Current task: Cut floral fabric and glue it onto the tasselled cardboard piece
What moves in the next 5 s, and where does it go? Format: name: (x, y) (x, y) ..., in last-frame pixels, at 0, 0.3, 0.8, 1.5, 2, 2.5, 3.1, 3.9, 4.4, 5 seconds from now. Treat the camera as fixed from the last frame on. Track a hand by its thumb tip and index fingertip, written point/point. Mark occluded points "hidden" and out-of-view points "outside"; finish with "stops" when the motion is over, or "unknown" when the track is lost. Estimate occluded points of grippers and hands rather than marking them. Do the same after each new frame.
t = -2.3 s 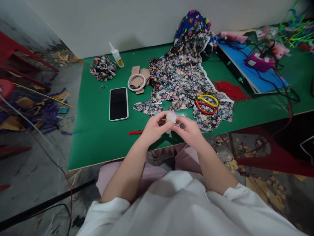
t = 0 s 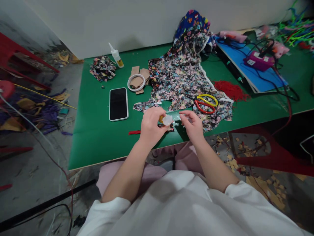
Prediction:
translucent glue bottle with yellow label: (167, 120) (160, 119) (141, 119) (143, 122) (141, 123) (140, 123) (141, 122) (163, 118) (175, 108) (177, 108)
left hand: (170, 121)/(165, 117) (166, 118)/(161, 112) (132, 102)/(145, 116) (130, 100)/(143, 119) (126, 103)/(141, 123) (128, 104)/(139, 121) (129, 105)/(137, 119) (155, 88)/(170, 94) (145, 112)/(150, 107) (166, 132)/(163, 125)
right hand: (181, 115)/(179, 114) (181, 115)/(179, 114) (180, 115)/(178, 114) (179, 116)/(178, 114) (179, 116)/(178, 115) (179, 116)/(177, 115) (179, 116)/(177, 115) (169, 116)/(165, 107) (171, 119)/(172, 110) (177, 104)/(180, 107)

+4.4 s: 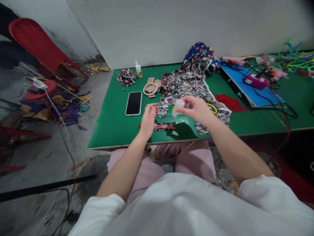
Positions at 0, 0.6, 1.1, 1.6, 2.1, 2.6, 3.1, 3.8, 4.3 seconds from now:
translucent glue bottle with yellow label: (178, 107) (180, 108) (176, 110) (177, 112) (176, 112) (174, 116) (173, 125) stops
floral cardboard piece with red tassel: (164, 127) (171, 125) (168, 125) (166, 126) (166, 126) (164, 127) stops
left hand: (155, 107)/(159, 105) (169, 129)/(167, 123) (163, 129)/(162, 124) (159, 131)/(157, 125) (150, 132)/(150, 131) (152, 133)/(152, 130) (153, 132)/(153, 128) (153, 133)/(152, 131) (143, 136)/(141, 136)
right hand: (174, 114)/(176, 109) (180, 104)/(182, 108) (177, 103)/(179, 109) (175, 112)/(179, 111) (173, 113)/(176, 112) (173, 115)/(175, 114) (169, 122)/(174, 124) stops

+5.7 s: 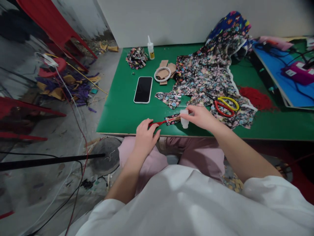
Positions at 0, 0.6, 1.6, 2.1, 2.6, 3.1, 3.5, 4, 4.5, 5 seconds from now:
translucent glue bottle with yellow label: (184, 118) (184, 118) (191, 107) (193, 104) (192, 105) (199, 106) (196, 107) (186, 107) (178, 105) (180, 101)
left hand: (158, 130)/(158, 126) (153, 128)/(153, 127) (158, 126)/(159, 121) (167, 125)/(170, 121) (169, 127)/(171, 122) (170, 128)/(171, 123) (170, 128)/(171, 122) (178, 124)/(176, 110) (176, 107)/(175, 97) (177, 115)/(170, 99)
right hand: (180, 115)/(186, 116) (181, 115)/(186, 116) (190, 103)/(192, 106) (194, 95)/(193, 103) (194, 95)/(191, 105) (200, 89)/(191, 107) (194, 90)/(189, 108) (182, 93)/(181, 104) (172, 91)/(174, 104) (179, 101)/(182, 101)

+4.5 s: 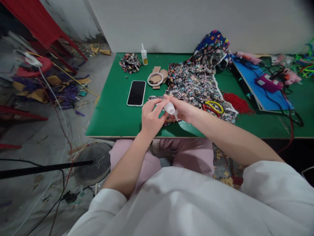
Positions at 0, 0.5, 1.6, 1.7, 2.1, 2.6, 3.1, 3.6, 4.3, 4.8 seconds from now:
translucent glue bottle with yellow label: (170, 108) (172, 104) (187, 109) (186, 108) (181, 109) (183, 108) (183, 110) (180, 112) (183, 111) (185, 110)
left hand: (168, 109)/(167, 101) (169, 117)/(163, 102) (181, 134)/(182, 127) stops
right hand: (164, 95)/(167, 107) (171, 104)/(174, 104) (187, 109)/(188, 106) (186, 109)/(187, 106) (181, 110)/(182, 107) (182, 109)/(183, 106) (182, 111)/(184, 107) stops

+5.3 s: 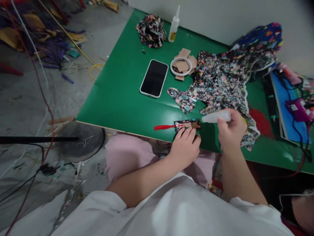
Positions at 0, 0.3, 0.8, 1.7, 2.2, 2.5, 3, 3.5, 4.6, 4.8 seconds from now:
translucent glue bottle with yellow label: (216, 117) (223, 115) (223, 114) (217, 115) (211, 116) (212, 116) (205, 119) (213, 118) (206, 118) (212, 115)
right hand: (217, 118)/(220, 112) (229, 115)/(226, 110) (229, 115)/(226, 112) (220, 115)/(221, 111) (209, 119)/(213, 113) (207, 119)/(211, 113) (207, 121)/(210, 114) (207, 121)/(210, 115) (208, 118)/(210, 110) (212, 117)/(212, 110)

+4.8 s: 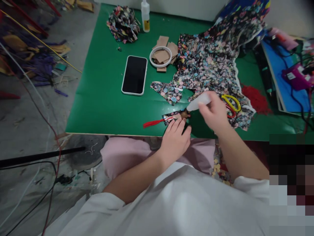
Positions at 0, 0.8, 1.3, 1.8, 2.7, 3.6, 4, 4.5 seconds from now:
translucent glue bottle with yellow label: (199, 102) (194, 100) (192, 100) (191, 101) (200, 95) (194, 98) (191, 101) (193, 99)
floral cardboard piece with red tassel: (175, 118) (178, 112) (178, 112) (173, 113) (173, 113) (173, 113) (179, 113) (181, 112)
small floral fabric scrap: (167, 92) (167, 92) (167, 92) (165, 86) (167, 85) (166, 77) (165, 81) (165, 81)
left hand: (189, 136)/(191, 126) (174, 119)/(173, 110) (173, 118)/(172, 108) (170, 98)/(165, 92) (164, 93)/(164, 90) (172, 96)/(170, 92) (176, 117)/(175, 107) (176, 114)/(175, 107)
right hand: (198, 104)/(198, 96) (192, 103)/(193, 96) (190, 104)/(192, 97) (188, 104)/(190, 99) (196, 99)/(200, 91) (192, 100)/(194, 96) (189, 103)/(192, 97) (189, 103)/(192, 97)

